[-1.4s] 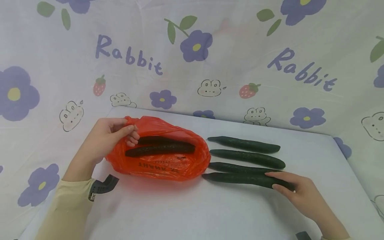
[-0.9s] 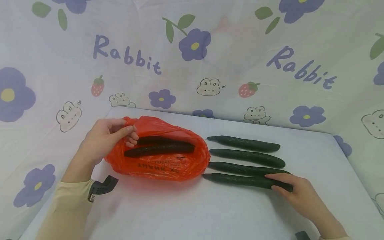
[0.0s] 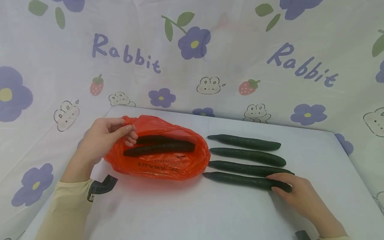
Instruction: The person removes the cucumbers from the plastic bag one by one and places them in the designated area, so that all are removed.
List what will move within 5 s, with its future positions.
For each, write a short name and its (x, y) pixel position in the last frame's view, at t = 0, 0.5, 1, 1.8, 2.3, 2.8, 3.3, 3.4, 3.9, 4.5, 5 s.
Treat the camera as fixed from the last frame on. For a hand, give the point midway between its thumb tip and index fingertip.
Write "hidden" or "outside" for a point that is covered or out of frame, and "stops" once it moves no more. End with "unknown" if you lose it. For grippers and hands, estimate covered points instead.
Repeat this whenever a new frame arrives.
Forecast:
right hand: (265, 178) (266, 176) (268, 174) (268, 159) (251, 148) (232, 140) (219, 136) (216, 136) (206, 135) (191, 136) (180, 138)

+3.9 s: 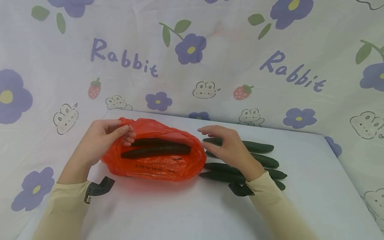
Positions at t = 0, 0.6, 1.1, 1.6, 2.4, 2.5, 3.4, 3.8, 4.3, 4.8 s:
right hand: (203, 137) (188, 139) (177, 140) (171, 144) (173, 146) (173, 146) (173, 147) (174, 148) (173, 151) (175, 148)

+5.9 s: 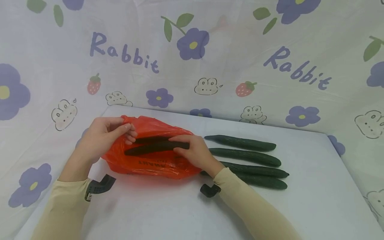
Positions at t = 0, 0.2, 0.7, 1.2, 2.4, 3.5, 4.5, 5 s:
dark green cucumber: (158, 147) (159, 146) (165, 143) (176, 141) (214, 151) (242, 171) (253, 182) (249, 186)
right hand: (177, 142) (178, 142) (188, 140) (200, 140) (235, 150) (265, 169) (272, 181) (266, 184)

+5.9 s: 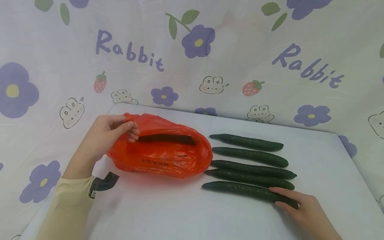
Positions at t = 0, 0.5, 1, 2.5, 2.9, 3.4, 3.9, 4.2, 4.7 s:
dark green cucumber: (251, 190) (251, 190) (220, 188) stops
right hand: (268, 189) (268, 188) (272, 180) (204, 145) (193, 143) (178, 144) (176, 142) (176, 141) (175, 138)

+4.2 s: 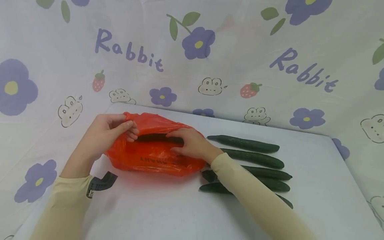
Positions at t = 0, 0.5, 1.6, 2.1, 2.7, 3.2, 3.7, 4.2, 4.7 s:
right hand: (174, 141) (173, 138) (179, 137) (180, 138) (178, 137) (179, 142) (174, 138) (174, 134) (176, 131)

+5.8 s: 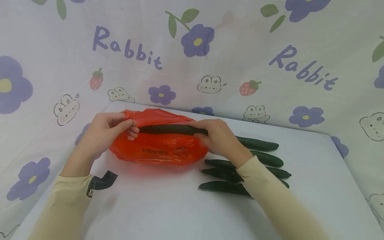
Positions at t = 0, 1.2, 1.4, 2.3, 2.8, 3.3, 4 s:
dark green cucumber: (174, 129) (204, 143) (214, 149) (241, 180) (250, 193) (250, 204) (245, 209)
right hand: (194, 130) (227, 145) (237, 150) (260, 180) (270, 194) (267, 202) (263, 207)

